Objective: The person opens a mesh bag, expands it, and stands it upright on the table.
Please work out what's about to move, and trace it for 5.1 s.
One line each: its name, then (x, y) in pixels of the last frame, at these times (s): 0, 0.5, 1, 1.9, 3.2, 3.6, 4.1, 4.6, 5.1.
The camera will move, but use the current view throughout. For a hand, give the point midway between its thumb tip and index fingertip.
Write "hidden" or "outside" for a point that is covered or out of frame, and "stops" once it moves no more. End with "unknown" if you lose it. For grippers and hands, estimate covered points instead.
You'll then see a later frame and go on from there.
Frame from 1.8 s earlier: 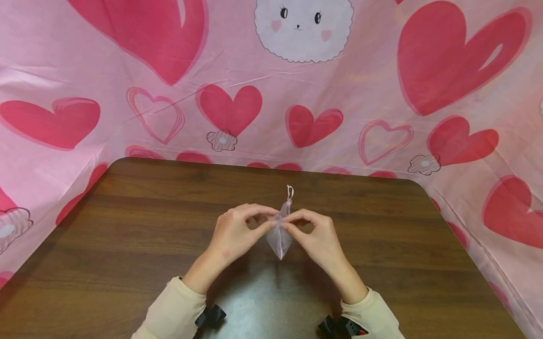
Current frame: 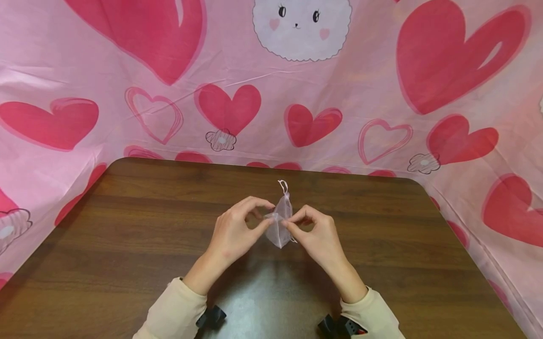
sheer pale pink mesh drawstring bag: (280, 224) (279, 228) (273, 228) (279, 218) (266, 226) (269, 221) stops
left hand: (273, 216) (278, 222) (271, 220) (271, 218) (267, 218) (270, 218) (275, 225) stops
right hand: (286, 225) (283, 227) (278, 229) (284, 228) (276, 233) (282, 228) (284, 230) (285, 228) (283, 225)

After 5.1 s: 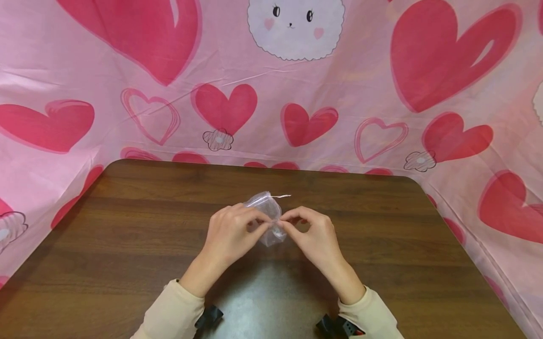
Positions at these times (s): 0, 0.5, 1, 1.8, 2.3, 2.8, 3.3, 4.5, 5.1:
sheer pale pink mesh drawstring bag: (267, 218) (268, 223) (271, 222) (272, 227) (273, 228) (269, 236) stops
left hand: (270, 224) (260, 214) (262, 213) (269, 216) (277, 220) (272, 225) (270, 222) (275, 226) (269, 221)

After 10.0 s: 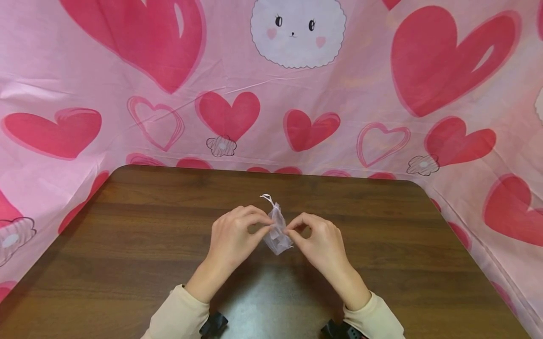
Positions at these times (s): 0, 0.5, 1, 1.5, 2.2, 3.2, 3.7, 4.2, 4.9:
left hand: (273, 226) (268, 223) (272, 223) (274, 229) (275, 229) (264, 221) (265, 215) (269, 225) (273, 229)

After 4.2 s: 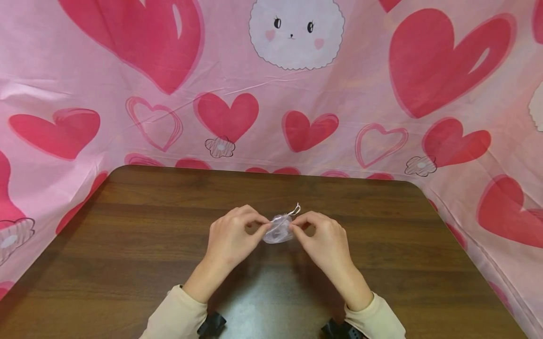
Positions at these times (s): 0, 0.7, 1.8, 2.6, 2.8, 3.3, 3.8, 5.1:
left hand: (269, 227) (273, 231) (275, 230) (264, 220) (263, 220) (271, 226) (267, 225) (259, 216)

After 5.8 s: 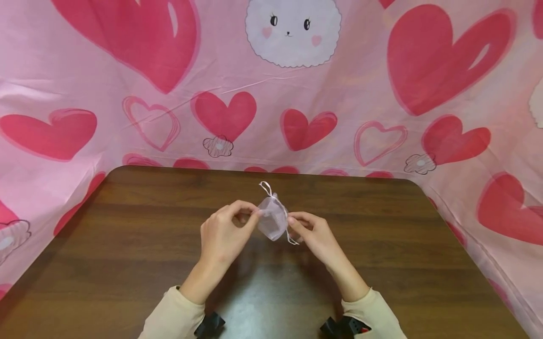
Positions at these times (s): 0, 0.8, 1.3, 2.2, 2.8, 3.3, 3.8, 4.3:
sheer pale pink mesh drawstring bag: (272, 218) (276, 207) (276, 230) (274, 245) stops
left hand: (258, 213) (250, 219) (246, 219) (268, 231) (270, 231) (268, 238) (262, 239) (270, 236)
right hand: (288, 220) (298, 212) (294, 223) (285, 236) (278, 233) (279, 234) stops

